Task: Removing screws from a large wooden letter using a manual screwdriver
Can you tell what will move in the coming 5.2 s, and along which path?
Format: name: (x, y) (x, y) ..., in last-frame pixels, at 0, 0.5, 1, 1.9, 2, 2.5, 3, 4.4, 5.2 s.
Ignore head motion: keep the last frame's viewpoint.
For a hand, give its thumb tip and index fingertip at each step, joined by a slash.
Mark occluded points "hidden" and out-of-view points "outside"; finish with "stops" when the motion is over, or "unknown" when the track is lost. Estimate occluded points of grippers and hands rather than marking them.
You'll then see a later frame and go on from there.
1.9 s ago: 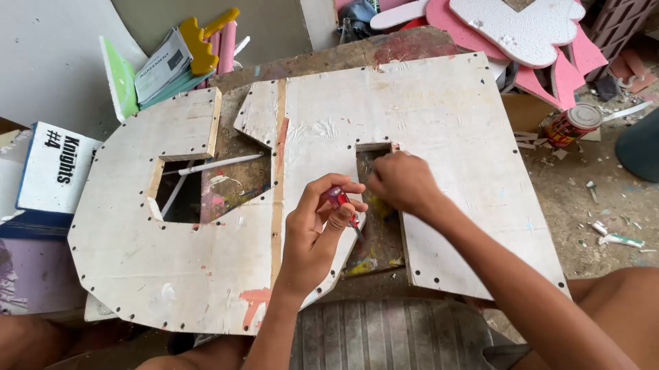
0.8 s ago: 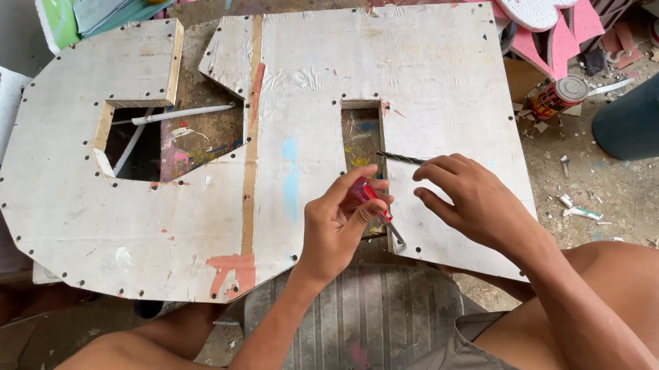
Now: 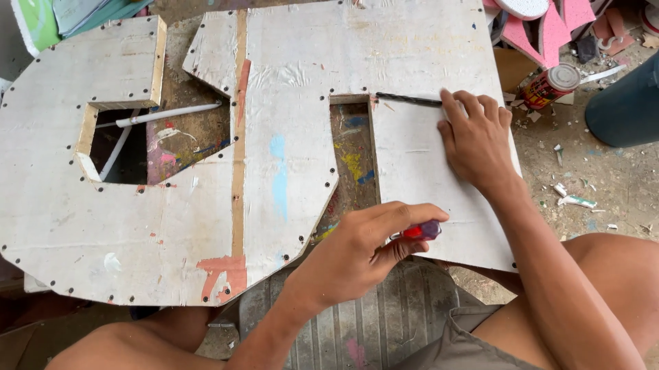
red-handled screwdriver: (415, 232) (418, 246) (412, 230) (428, 224) (429, 222) (410, 226) (416, 228) (425, 222) (418, 220)
black drill bit: (410, 100) (383, 121) (364, 141) stops
left hand: (422, 245)/(443, 217) (425, 258)/(441, 237) (427, 242)/(432, 221) (419, 234)/(429, 219) (420, 234)/(429, 217) (421, 229)/(398, 235) (424, 241)/(433, 215) (428, 229)/(413, 224) (411, 229)/(399, 224)
right hand: (441, 123)/(444, 92) (401, 141)/(397, 133) (476, 217)/(451, 218) (415, 227)/(469, 237) (415, 225)/(470, 237) (411, 240)/(439, 238) (443, 233)/(444, 231) (446, 233)/(445, 202) (446, 233)/(407, 229)

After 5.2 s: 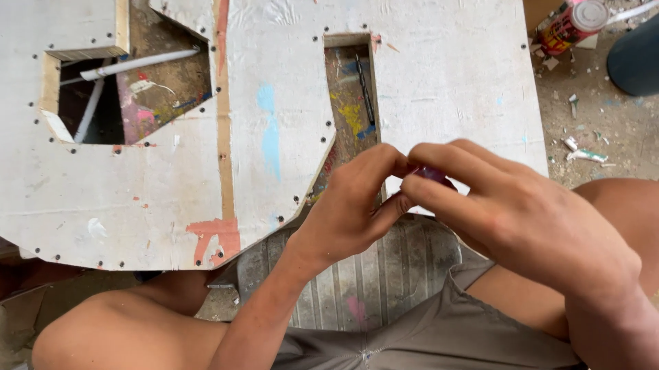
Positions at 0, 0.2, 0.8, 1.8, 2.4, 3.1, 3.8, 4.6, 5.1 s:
red-handled screwdriver: (427, 177) (420, 179) (401, 179) (426, 186) (413, 172) (431, 157) (433, 163) (414, 193) (417, 188)
left hand: (418, 187)/(405, 182) (428, 183)/(404, 183) (404, 192)/(419, 178) (408, 202)/(443, 155) (403, 172)/(383, 194) (420, 181)/(415, 159) (413, 185)/(432, 166) (432, 200)/(398, 188) (434, 205)/(400, 190)
right hand: (459, 190)/(414, 186) (438, 180)/(432, 168) (445, 182)/(414, 193) (440, 192)/(466, 183) (420, 177)/(454, 183) (418, 165)/(435, 146) (469, 185)/(416, 180) (433, 197)/(439, 194) (422, 195)/(444, 175)

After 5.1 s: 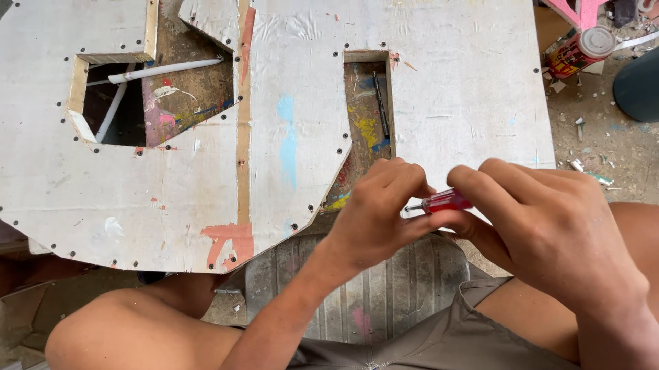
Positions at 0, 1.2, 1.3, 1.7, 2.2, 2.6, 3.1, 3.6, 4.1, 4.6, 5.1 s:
red-handled screwdriver: (438, 202) (438, 195) (428, 201) (444, 168) (451, 169) (448, 184) (438, 205) (442, 200) (439, 201) (449, 198) (447, 186)
left hand: (454, 220)/(419, 203) (424, 198)/(414, 195) (437, 205)/(415, 208) (437, 187)/(443, 156) (439, 188)/(456, 159) (416, 197)/(462, 171) (448, 223)/(422, 201) (443, 208)/(427, 196) (455, 210)/(425, 200) (442, 209)/(444, 194) (402, 283)/(372, 288)
right hand: (442, 210)/(465, 191) (441, 212)/(469, 191) (438, 199)/(464, 203) (449, 177)/(460, 152) (457, 179)/(464, 152) (453, 192)/(452, 167) (462, 212)/(455, 215) (447, 203)/(474, 202) (444, 208)/(477, 203) (447, 221)/(463, 184) (453, 191)/(438, 171)

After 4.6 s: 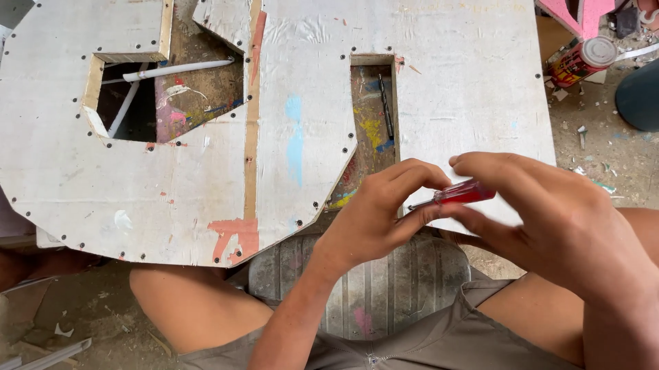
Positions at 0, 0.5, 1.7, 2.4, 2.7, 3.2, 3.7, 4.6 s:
red-handled screwdriver: (451, 194) (449, 182) (435, 158) (433, 190) (427, 188) (427, 185) (423, 183) (455, 200)
left hand: (444, 205)/(446, 190) (404, 281)/(375, 285) (357, 260)/(329, 228) (368, 271)/(334, 235) (366, 272)/(335, 236) (365, 271)/(336, 234) (400, 262)/(379, 247) (403, 252)/(377, 254)
right hand: (449, 217)/(464, 180) (455, 187)/(440, 168) (429, 168)/(431, 146) (414, 200)/(422, 188) (407, 200)/(423, 187) (407, 194)/(417, 181) (409, 179)/(414, 173) (432, 203)/(447, 193)

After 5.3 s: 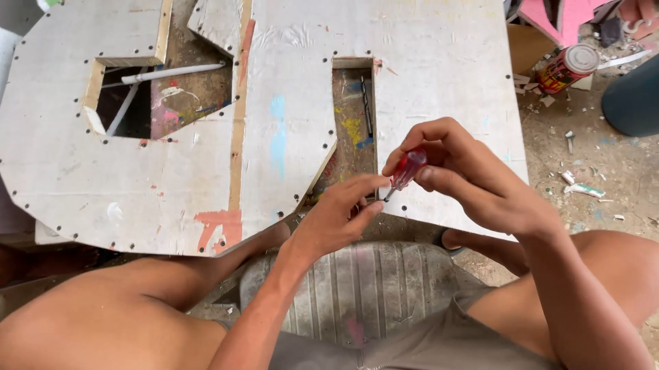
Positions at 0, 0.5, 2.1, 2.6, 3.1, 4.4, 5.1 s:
red-handled screwdriver: (405, 172) (408, 181) (426, 196) (428, 191) (419, 161) (395, 167) (417, 163)
left hand: (381, 203)/(393, 183) (388, 202)/(395, 197) (399, 197)/(397, 192) (401, 196)/(399, 192) (391, 189)/(407, 179) (395, 198)/(387, 189) (402, 209)/(395, 190)
right hand: (424, 168)/(407, 155) (389, 193)/(410, 173) unknown

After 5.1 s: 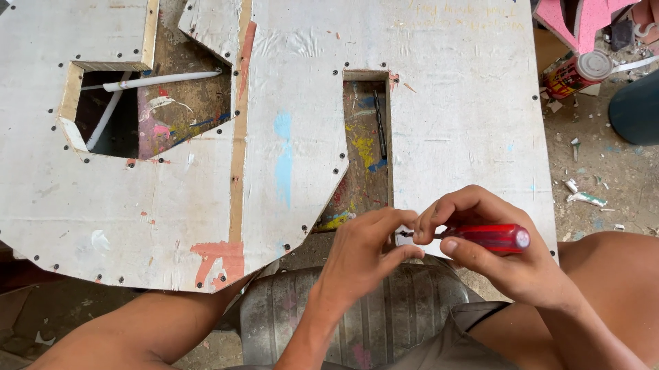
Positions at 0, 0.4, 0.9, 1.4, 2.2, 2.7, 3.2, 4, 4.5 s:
red-handled screwdriver: (468, 237) (464, 251) (475, 241) (514, 216) (467, 177) (441, 201) (425, 192) (362, 121) (362, 121)
black drill bit: (380, 123) (380, 123) (380, 123) (380, 123) (377, 96) (382, 120) (364, 129) (434, 211) (438, 221)
small black screw: (404, 233) (395, 227) (386, 221) hidden hidden hidden hidden hidden hidden
left hand: (426, 252)/(418, 230) (410, 224)/(387, 248) (396, 230)/(406, 229) (377, 169)/(370, 147) (371, 139)/(377, 126) (369, 160)/(373, 173) (324, 139)/(352, 137) (428, 211)/(437, 217) (443, 228)/(435, 225)
right hand: (444, 242)/(438, 224) (427, 254)/(421, 230) (442, 236)/(433, 224) (475, 198)/(470, 192) (449, 186)/(453, 183) (426, 211)/(427, 199) (419, 201)/(411, 192) (418, 228)/(423, 236) (423, 227)/(431, 242)

